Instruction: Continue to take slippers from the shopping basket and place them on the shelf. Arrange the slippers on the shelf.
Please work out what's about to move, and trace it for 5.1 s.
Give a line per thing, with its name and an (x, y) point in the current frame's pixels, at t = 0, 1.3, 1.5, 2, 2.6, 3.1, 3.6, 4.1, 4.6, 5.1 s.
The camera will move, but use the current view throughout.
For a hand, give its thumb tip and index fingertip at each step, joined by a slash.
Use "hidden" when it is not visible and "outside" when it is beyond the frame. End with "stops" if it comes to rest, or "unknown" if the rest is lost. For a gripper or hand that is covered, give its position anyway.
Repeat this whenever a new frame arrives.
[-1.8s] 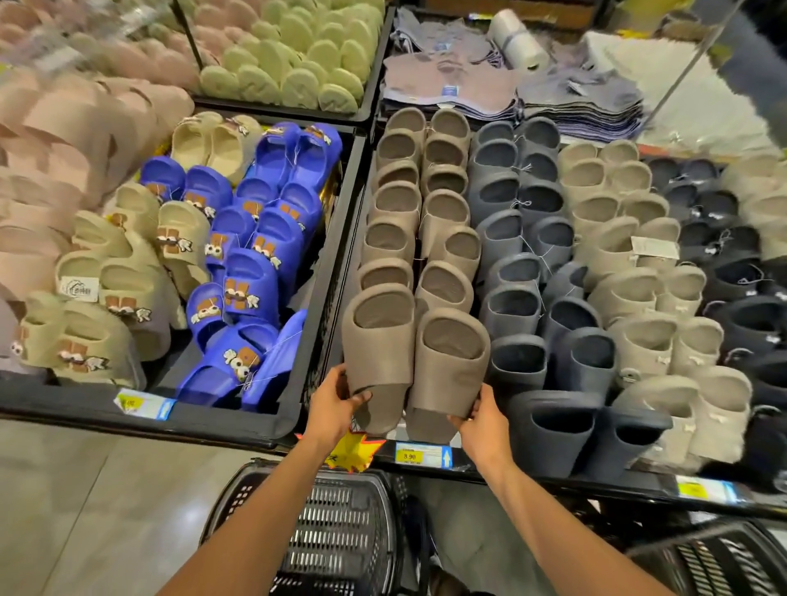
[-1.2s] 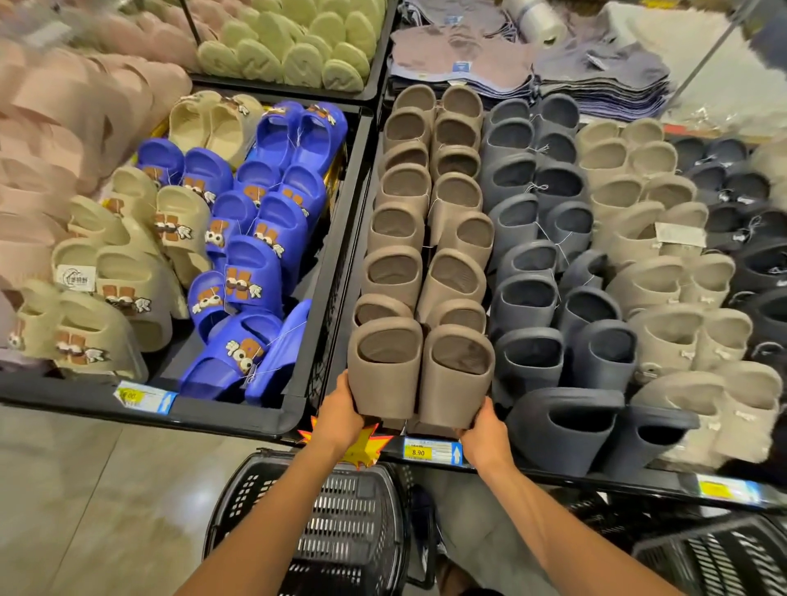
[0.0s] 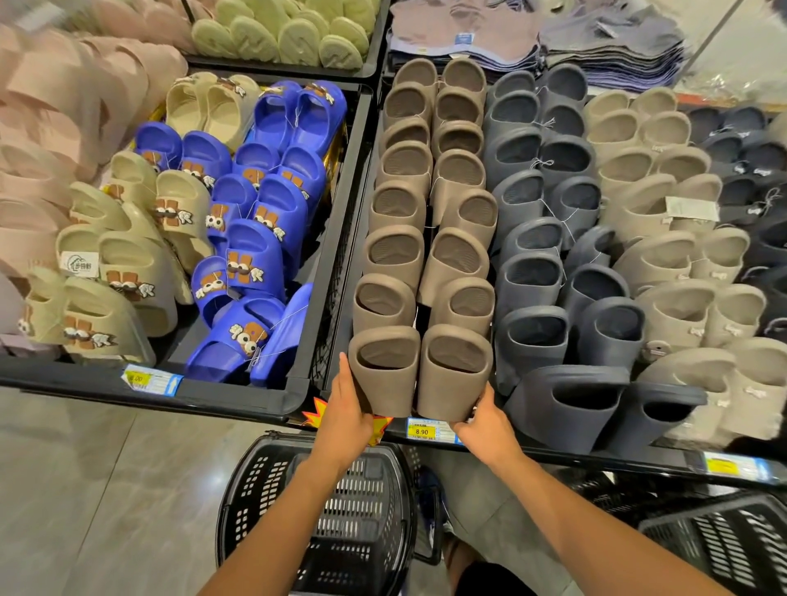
brown slipper: (453, 372) (454, 378) (455, 379) (475, 378) stops
dark gray slipper: (566, 407) (566, 407) (566, 407) (566, 407) (566, 407) (566, 407) (566, 407) (559, 402) (548, 394) (548, 413)
dark gray slipper: (652, 415) (652, 415) (652, 415) (652, 415) (652, 415) (652, 415) (652, 415) (637, 416) (628, 405) (619, 429)
left hand: (382, 411)/(342, 354) (384, 381)/(372, 357) (380, 369)/(359, 353) (379, 389)/(363, 379) (516, 412)/(491, 407) (659, 401)/(631, 408) (591, 400)/(563, 357) (574, 385)/(568, 373) (573, 376)/(556, 371) (554, 346)/(578, 331)
right hand: (451, 424)/(476, 377) (442, 433)/(476, 379) (463, 430)/(484, 381) (470, 419)/(479, 407) (592, 427)/(598, 450) outside (722, 414)/(718, 372) (659, 399)/(641, 382) (653, 388)/(647, 381) (698, 419)/(635, 368)

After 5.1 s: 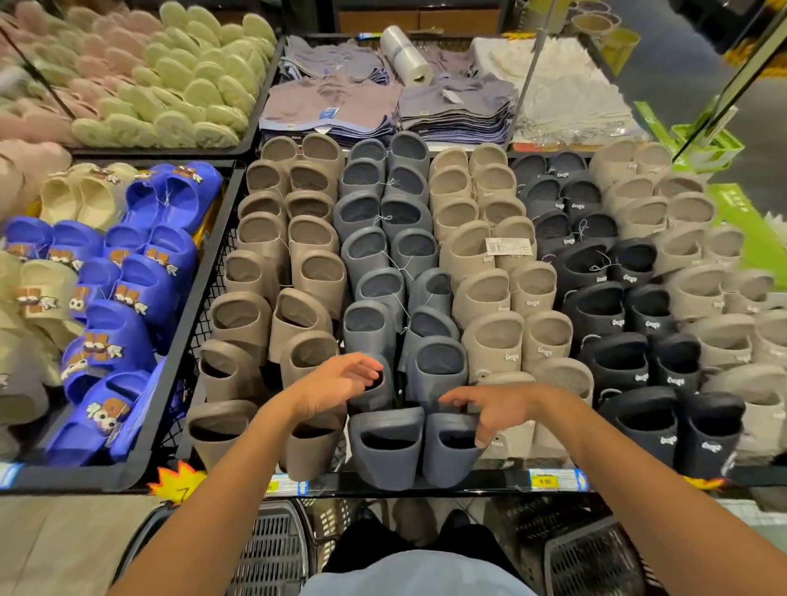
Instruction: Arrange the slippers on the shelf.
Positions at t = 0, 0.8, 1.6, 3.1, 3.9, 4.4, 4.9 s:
brown slipper: (312, 445) (312, 445) (285, 431) stops
brown slipper: (307, 354) (307, 354) (307, 354) (300, 362) (284, 365) stops
left hand: (359, 392)/(379, 374) (319, 394)/(311, 384) (216, 407)/(226, 391) (232, 366)/(240, 337) (245, 362)/(241, 350) (236, 329)/(230, 332) (225, 312)/(237, 292)
right hand: (480, 444)/(443, 400) (337, 382)/(330, 358) (287, 399)/(289, 391) (303, 353)/(309, 334) (279, 347)/(289, 337) (296, 314)/(312, 321) (312, 313)/(310, 289)

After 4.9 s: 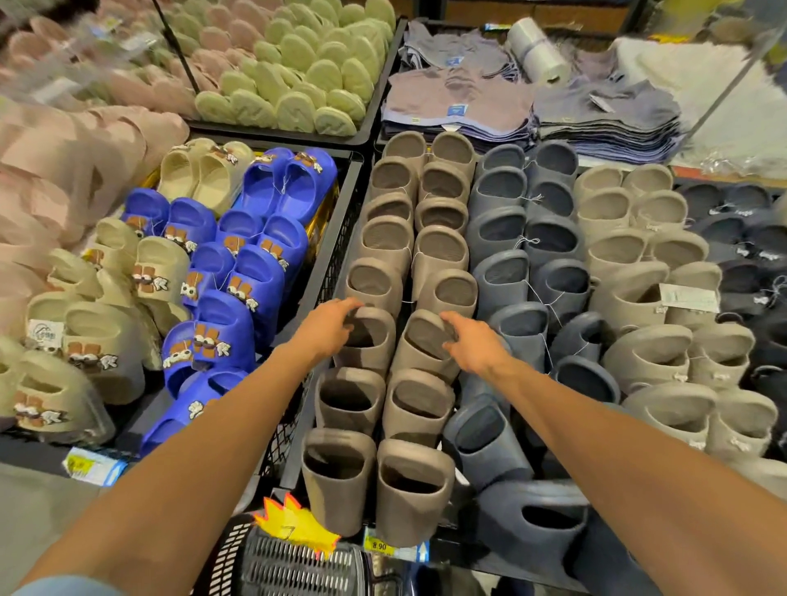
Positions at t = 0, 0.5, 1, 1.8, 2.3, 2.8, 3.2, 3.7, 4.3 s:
dark gray slipper: (486, 441) (486, 441) (486, 441) (504, 442) (531, 440) (528, 443) (529, 444) (523, 442) (524, 450)
dark gray slipper: (585, 381) (585, 381) (585, 381) (598, 453) (601, 456) stops
dark gray slipper: (480, 387) (480, 387) (480, 387) (480, 387) (480, 387) (480, 387) (480, 387) (486, 361) (508, 364)
left hand: (349, 328)/(363, 306) (352, 322)/(367, 304) (380, 312)/(392, 286) (485, 409)/(487, 391) (527, 406)/(540, 393) (530, 412)/(540, 404) (537, 421)/(539, 402) (524, 415)/(524, 395) (524, 415)/(531, 401)
right hand: (446, 345)/(442, 314) (447, 336)/(437, 311) (491, 330)/(486, 323) (611, 430)/(596, 401) (610, 425)/(596, 400) (605, 423)/(593, 398) (595, 389)/(580, 375) (478, 347)/(491, 336) (524, 352)/(514, 329)

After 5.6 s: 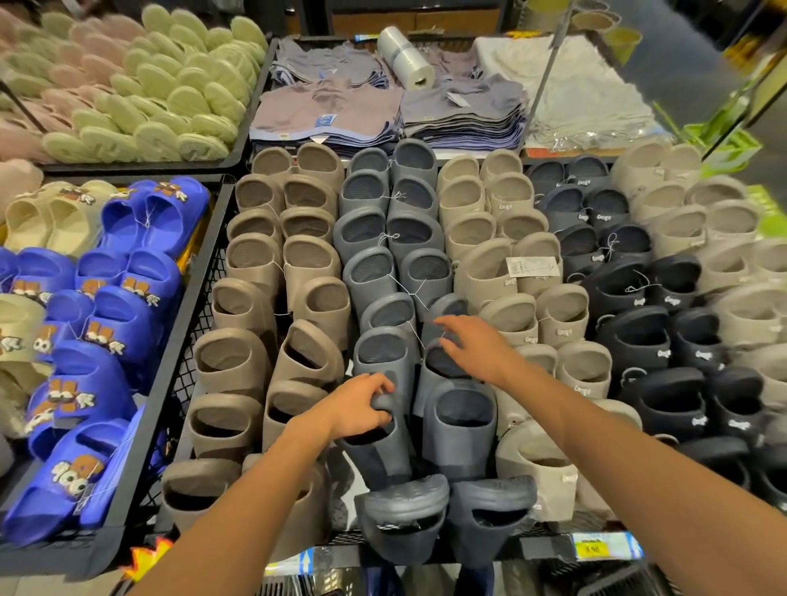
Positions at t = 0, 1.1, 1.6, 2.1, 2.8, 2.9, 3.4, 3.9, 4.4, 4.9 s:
dark gray slipper: (402, 519) (402, 519) (402, 519) (402, 519) (402, 519) (402, 519) (402, 519) (405, 509) (393, 491) (400, 498)
dark gray slipper: (489, 519) (489, 519) (489, 519) (489, 519) (489, 519) (489, 519) (482, 519) (478, 511) (471, 494) (476, 499)
dark gray slipper: (379, 440) (378, 434) (386, 432) (394, 438) (394, 435) (394, 435) (377, 435) (353, 436) stops
dark gray slipper: (385, 356) (386, 355) (377, 374) stops
left hand: (389, 415)/(391, 389) (391, 419)/(394, 406) (399, 422)/(375, 388) (413, 418)/(388, 396) (409, 418)/(387, 396) (408, 418)/(388, 390) (428, 455)/(406, 436) (429, 494)/(424, 453) (405, 461)/(417, 446) (406, 466)/(415, 449)
right hand: (440, 340)/(434, 322) (410, 387)/(403, 374) (443, 398)/(432, 392) (474, 437)/(461, 428) (461, 443)/(452, 439) (460, 443)/(452, 442) (479, 527)/(470, 472) (480, 499)/(461, 475) (466, 472)/(456, 459) (470, 481)/(452, 461)

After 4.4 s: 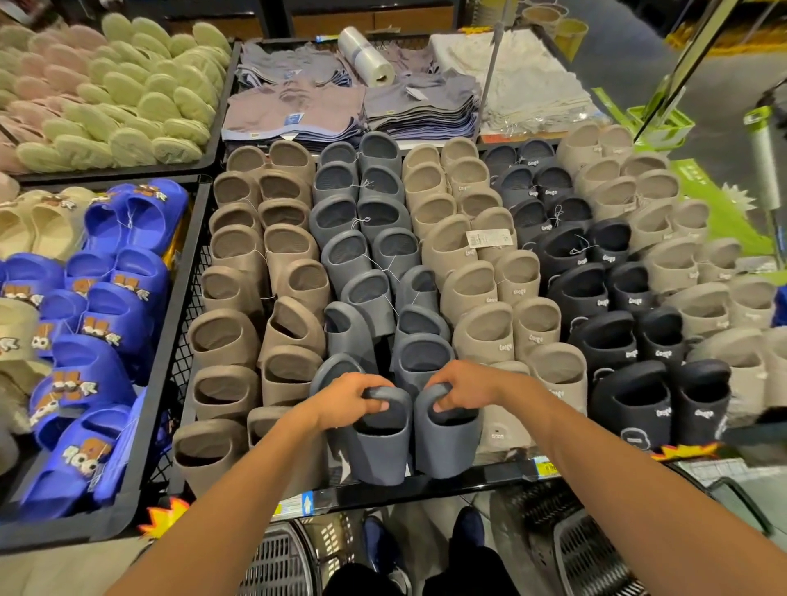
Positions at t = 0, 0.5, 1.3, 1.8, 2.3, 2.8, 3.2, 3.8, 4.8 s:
dark gray slipper: (446, 431) (450, 434) (458, 449) stops
dark gray slipper: (337, 375) (337, 375) (350, 385) (369, 373) (371, 377) stops
dark gray slipper: (424, 361) (424, 361) (425, 376) (428, 375) (425, 375) (431, 380) stops
dark gray slipper: (348, 331) (348, 331) (348, 331) (348, 331) (348, 331) (344, 318) (348, 318) (360, 317) (382, 317)
left hand: (387, 406)/(396, 394) (387, 410)/(395, 395) (339, 377)/(337, 352) (361, 358)/(374, 343) (372, 360)/(387, 346) (331, 322)/(349, 297) (353, 321)/(347, 304) (369, 317)/(356, 305) (390, 320)/(383, 308)
right hand: (439, 408)/(430, 401) (442, 416)/(427, 402) (420, 358)/(416, 349) (436, 347)/(430, 332) (435, 348)/(428, 333) (427, 321)/(431, 303) (434, 321)/(423, 308) (434, 321)/(418, 309) (429, 321)/(429, 307)

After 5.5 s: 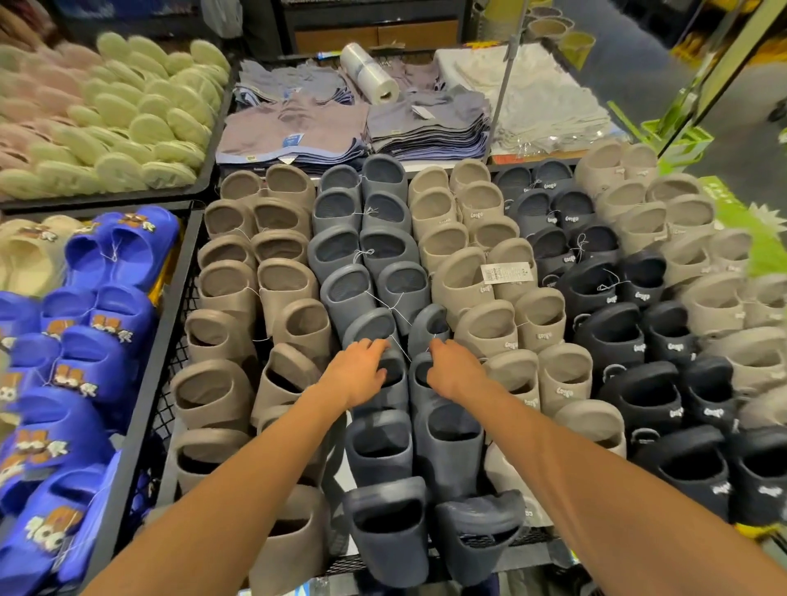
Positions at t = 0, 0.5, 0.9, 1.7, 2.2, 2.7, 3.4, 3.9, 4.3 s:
brown slipper: (290, 537) (290, 537) (290, 537) (290, 537) (290, 537) (290, 537) (290, 537) (290, 537) (273, 551)
brown slipper: (207, 455) (207, 455) (207, 455) (207, 455) (207, 455) (208, 467) (185, 471) (109, 487) (109, 487)
brown slipper: (286, 456) (286, 456) (286, 456) (286, 456) (286, 456) (253, 469) (250, 474) (268, 469) (268, 448)
brown slipper: (287, 375) (287, 375) (274, 378) (242, 397) (227, 400) (227, 400) (227, 400) (227, 400) (247, 390)
dark gray slipper: (384, 379) (327, 393) stops
dark gray slipper: (425, 377) (443, 370) stops
left hand: (382, 369)/(384, 341) (240, 354)/(247, 327) (189, 384)/(213, 354) (206, 383)/(214, 360) (204, 426)/(219, 408) (207, 454)/(221, 422) (183, 451)/(195, 422) (231, 466)/(247, 446) (285, 521)/(290, 497)
right hand: (437, 370)/(436, 353) (314, 370)/(327, 343) (299, 365)/(300, 347) (280, 370)/(294, 365) (335, 424)/(328, 410) (302, 441)/(312, 425) (251, 441)/(280, 419) (261, 436)/(278, 421) (293, 379)/(313, 364)

